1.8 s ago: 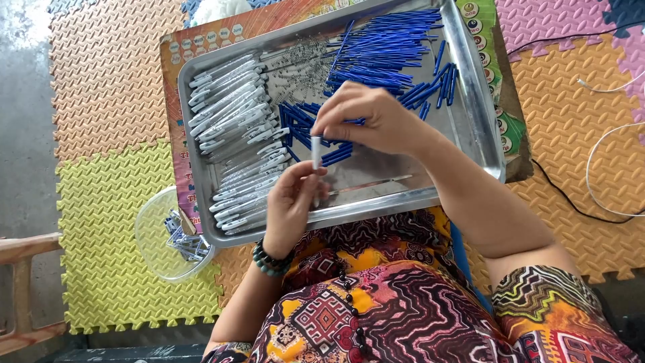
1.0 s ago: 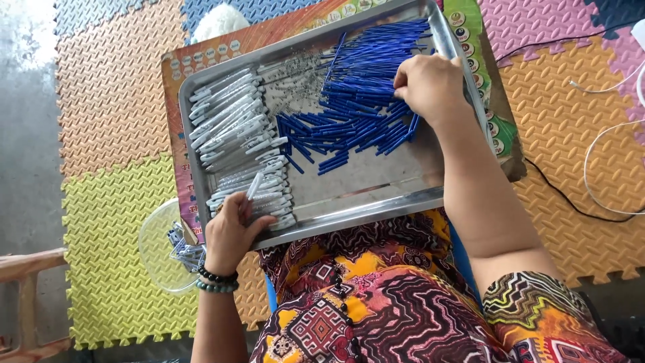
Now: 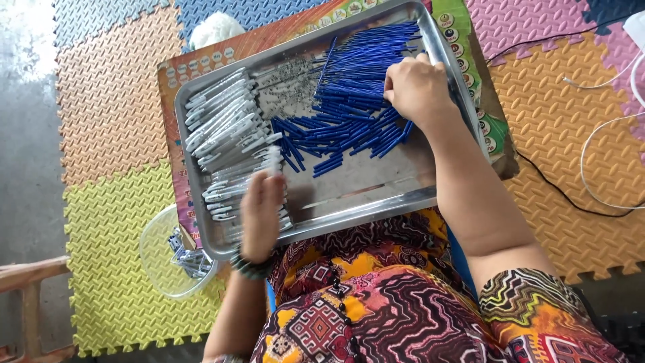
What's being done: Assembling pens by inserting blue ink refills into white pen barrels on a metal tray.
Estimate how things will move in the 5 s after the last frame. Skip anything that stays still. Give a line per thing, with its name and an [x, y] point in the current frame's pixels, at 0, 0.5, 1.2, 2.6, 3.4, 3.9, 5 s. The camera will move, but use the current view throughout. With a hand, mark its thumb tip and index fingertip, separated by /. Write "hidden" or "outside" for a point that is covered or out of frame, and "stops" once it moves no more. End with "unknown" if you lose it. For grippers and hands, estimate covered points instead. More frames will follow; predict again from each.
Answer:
white pen barrel: [272, 169] [311, 161] [325, 155] [320, 151] [319, 155] [326, 159] [331, 162]
left hand: [274, 181]/[284, 181] [310, 163]/[313, 152] [323, 153]/[327, 147] [317, 151]/[318, 129] [317, 154]/[319, 129] [324, 159]/[327, 135] [330, 164]/[335, 142]
right hand: [385, 94]/[391, 92] [357, 96]/[364, 91] [359, 95]/[366, 93] [349, 125]/[352, 121] [328, 110]/[326, 109] [326, 104]/[313, 92] [331, 123]/[328, 103]

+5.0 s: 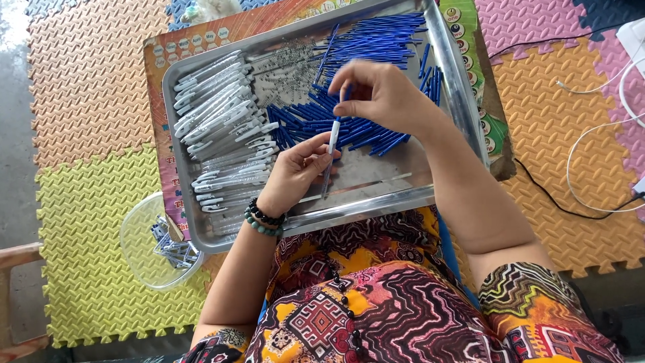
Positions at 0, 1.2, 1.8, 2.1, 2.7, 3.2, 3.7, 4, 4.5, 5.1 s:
white pen barrel: [331, 156] [324, 151] [323, 152] [220, 142] hidden hidden hidden hidden hidden hidden
white pen barrel: hidden hidden hidden hidden hidden [239, 170] [251, 126] [261, 122] [289, 127] [289, 115]
short blue pen tube: [341, 103] [325, 111] hidden hidden hidden hidden hidden hidden hidden hidden
left hand: [330, 158]/[336, 136] [320, 152]/[326, 126] [320, 152]/[326, 126] [233, 153]/[238, 160] [115, 198]/[96, 184] [245, 184]/[244, 172] [232, 128]/[216, 117] [243, 131]/[237, 130] [278, 136]/[270, 133] [277, 141]/[280, 134]
right hand: [334, 115]/[332, 95] [323, 108]/[321, 112] [323, 105]/[320, 109] [326, 85]/[325, 82] [319, 88]/[326, 88] [325, 81]/[322, 76] [320, 86]/[318, 84] [310, 102]/[309, 96] [312, 100]/[304, 89] [378, 73]/[385, 74]

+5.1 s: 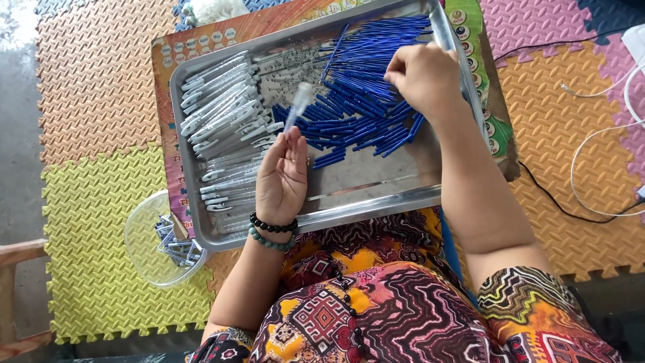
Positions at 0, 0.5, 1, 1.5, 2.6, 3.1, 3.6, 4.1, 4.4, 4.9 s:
white pen barrel: [294, 115] [298, 115] [313, 129] [339, 144] [328, 139] [329, 139] [336, 144] stops
thin blue ink refill: hidden hidden [376, 66] [377, 73] [328, 143] hidden hidden hidden hidden hidden
short blue pen tube: hidden hidden hidden hidden hidden [350, 88] [347, 92] [343, 97] [339, 99] hidden
left hand: [282, 141]/[285, 134] [299, 142]/[309, 124] [314, 149]/[324, 133] [333, 163]/[341, 149] [327, 160]/[331, 142] [327, 158]/[330, 141] [331, 163]/[335, 147] stops
right hand: [383, 75]/[390, 76] [383, 93]/[388, 92] [395, 24]/[396, 28] [404, 23]/[404, 27] [371, 99]/[377, 95] [354, 80]/[350, 79] [349, 82]/[346, 71] [344, 90]/[340, 82] [342, 91]/[339, 88] [341, 103]/[346, 103]

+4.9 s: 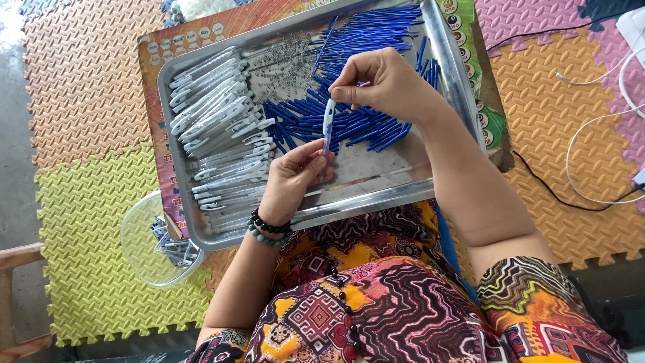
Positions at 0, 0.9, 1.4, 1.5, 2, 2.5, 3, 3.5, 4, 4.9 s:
white pen barrel: [326, 139] [146, 127] [106, 219] hidden hidden hidden hidden hidden hidden hidden
white pen barrel: hidden hidden hidden hidden hidden [296, 144] [308, 145] [305, 146] [308, 145] [321, 151]
thin blue ink refill: hidden hidden hidden hidden hidden hidden hidden hidden [353, 56] [329, 104]
left hand: [322, 161]/[326, 142] [192, 170]/[170, 155] [121, 234]/[113, 225] [125, 226]/[107, 224] [229, 158]/[231, 149] [303, 166]/[300, 149] [311, 163]/[306, 146] [312, 162]/[306, 148] [313, 162]/[308, 148] [322, 170]/[320, 153]
right hand: [331, 96]/[336, 97] [332, 75]/[332, 72] [307, 92]/[312, 91] [310, 93]/[314, 88] [317, 91]/[322, 92] [316, 77]/[317, 67] [307, 104]/[310, 99] [385, 69]/[390, 68] [377, 56]/[376, 52] [330, 73]/[321, 72]

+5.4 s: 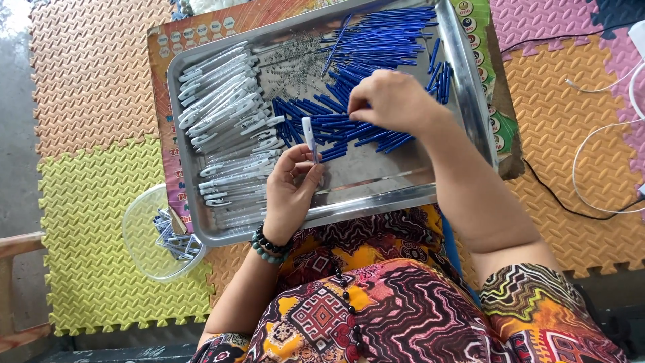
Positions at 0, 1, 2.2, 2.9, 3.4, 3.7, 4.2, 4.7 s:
white pen barrel: [312, 150] [316, 146] [331, 152] [328, 151] [327, 149] [327, 149] [327, 148] [109, 164]
left hand: [322, 167]/[313, 148] [324, 162]/[317, 142] [330, 168]/[330, 150] [329, 170]/[330, 147] [327, 169]/[328, 146] [326, 170]/[328, 147] [326, 170]/[328, 146] [145, 188]/[126, 173]
right hand: [353, 116]/[357, 117] [339, 126]/[339, 124] [342, 92]/[343, 91] [334, 92]/[330, 89] [328, 104]/[334, 106] [331, 106]/[329, 109] [330, 104]/[329, 110] [324, 86]/[327, 85]

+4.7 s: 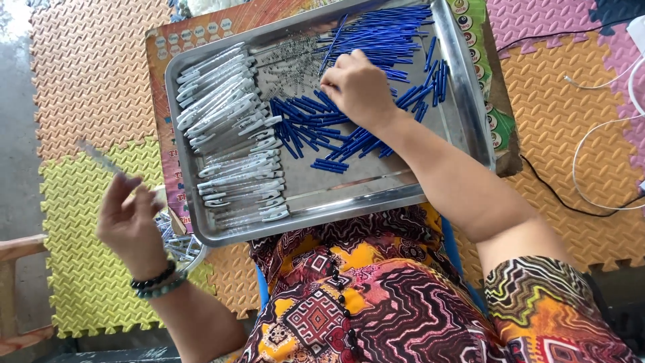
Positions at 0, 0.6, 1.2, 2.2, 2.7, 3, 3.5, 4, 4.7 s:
thin blue ink refill: hidden hidden hidden hidden hidden hidden [345, 67] [350, 88] [346, 102]
left hand: [144, 188]/[125, 173] [169, 175]/[170, 173] [245, 174]/[243, 167] [318, 143]/[325, 132] [315, 142]/[323, 133] [315, 142]/[323, 133] [312, 143]/[320, 130] [316, 147]/[326, 135] [321, 150]/[332, 138]
right hand: [322, 86]/[325, 84] [324, 88]/[330, 86] [339, 70]/[330, 61] [318, 110]/[318, 105] [390, 82]/[397, 71] [391, 85]/[400, 77] [366, 45]/[376, 49] [365, 55]/[370, 55] [357, 66]/[356, 73]

